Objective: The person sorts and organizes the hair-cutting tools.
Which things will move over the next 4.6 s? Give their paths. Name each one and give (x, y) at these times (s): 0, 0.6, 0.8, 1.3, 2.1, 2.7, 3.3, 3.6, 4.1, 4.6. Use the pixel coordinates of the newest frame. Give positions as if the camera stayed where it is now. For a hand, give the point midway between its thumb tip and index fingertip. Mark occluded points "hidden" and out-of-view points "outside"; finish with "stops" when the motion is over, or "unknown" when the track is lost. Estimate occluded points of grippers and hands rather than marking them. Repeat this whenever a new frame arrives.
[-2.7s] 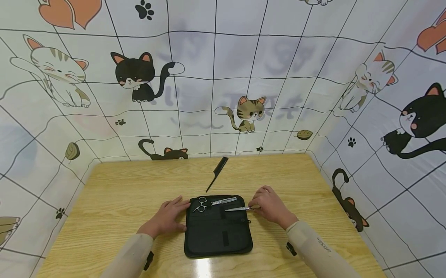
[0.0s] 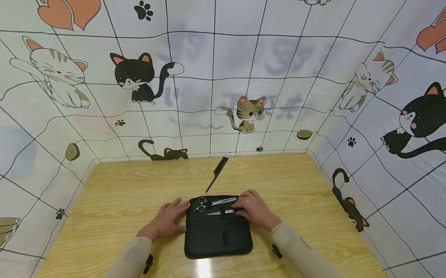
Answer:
silver hair-cutting scissors: (228, 212) (227, 211) (225, 212) (224, 212) (223, 212) (220, 213) (219, 213) stops

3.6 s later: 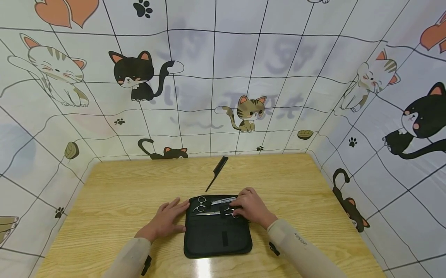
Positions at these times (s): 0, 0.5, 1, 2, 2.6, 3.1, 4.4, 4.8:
right hand: (234, 210) (231, 210) (229, 211) (228, 210) (228, 211) (231, 206) (228, 185) (223, 182)

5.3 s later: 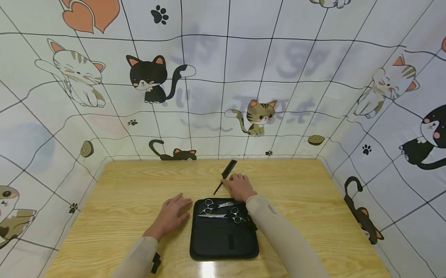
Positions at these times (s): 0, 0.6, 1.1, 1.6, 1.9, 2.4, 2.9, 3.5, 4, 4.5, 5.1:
black tail comb: (225, 176) (232, 179) (233, 179) (237, 180) (239, 179) (241, 178) (242, 177) (246, 179) (246, 180) (246, 184) (246, 184)
right hand: (227, 183) (233, 185) (234, 185) (236, 186) (238, 186) (239, 185) (245, 184) (252, 181) (254, 183) (254, 185) (254, 189)

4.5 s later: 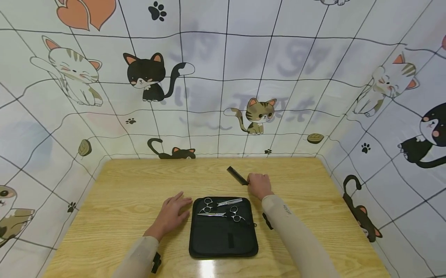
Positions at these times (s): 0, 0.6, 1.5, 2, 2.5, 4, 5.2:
black tail comb: (245, 182) (245, 183) (240, 183) (229, 189) (221, 197) (219, 203) (211, 225)
right hand: (253, 183) (253, 188) (246, 185) (236, 191) (227, 198) (225, 204) (248, 213)

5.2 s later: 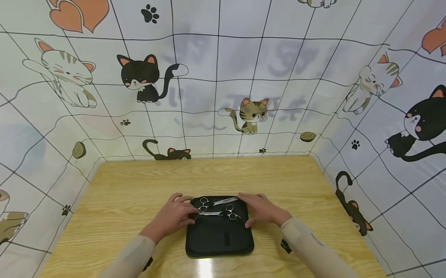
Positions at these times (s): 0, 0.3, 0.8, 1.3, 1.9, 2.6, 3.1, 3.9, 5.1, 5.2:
black tail comb: (206, 223) (207, 227) (206, 227) (204, 228) (204, 228) (200, 219) (204, 219) (211, 221) (216, 223) (217, 222)
black zippered tool case: (220, 226) (220, 226) (220, 226) (219, 226) (218, 225) (215, 213) stops
left hand: (199, 218) (198, 222) (198, 226) (199, 228) (200, 226) (197, 219) (202, 220) (211, 222) (219, 225) (219, 226)
right hand: (243, 211) (248, 219) (248, 221) (248, 223) (248, 226) (243, 217) unknown

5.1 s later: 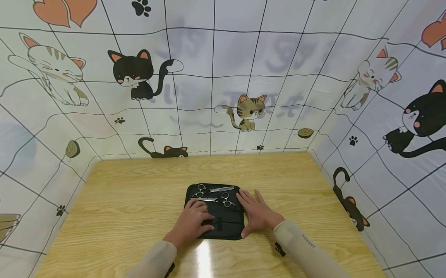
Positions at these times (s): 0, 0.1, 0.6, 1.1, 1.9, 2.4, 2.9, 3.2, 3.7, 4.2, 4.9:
left hand: (216, 224) (217, 224) (217, 225) (206, 224) (192, 217) (187, 209) (186, 203) (186, 200) (187, 199) stops

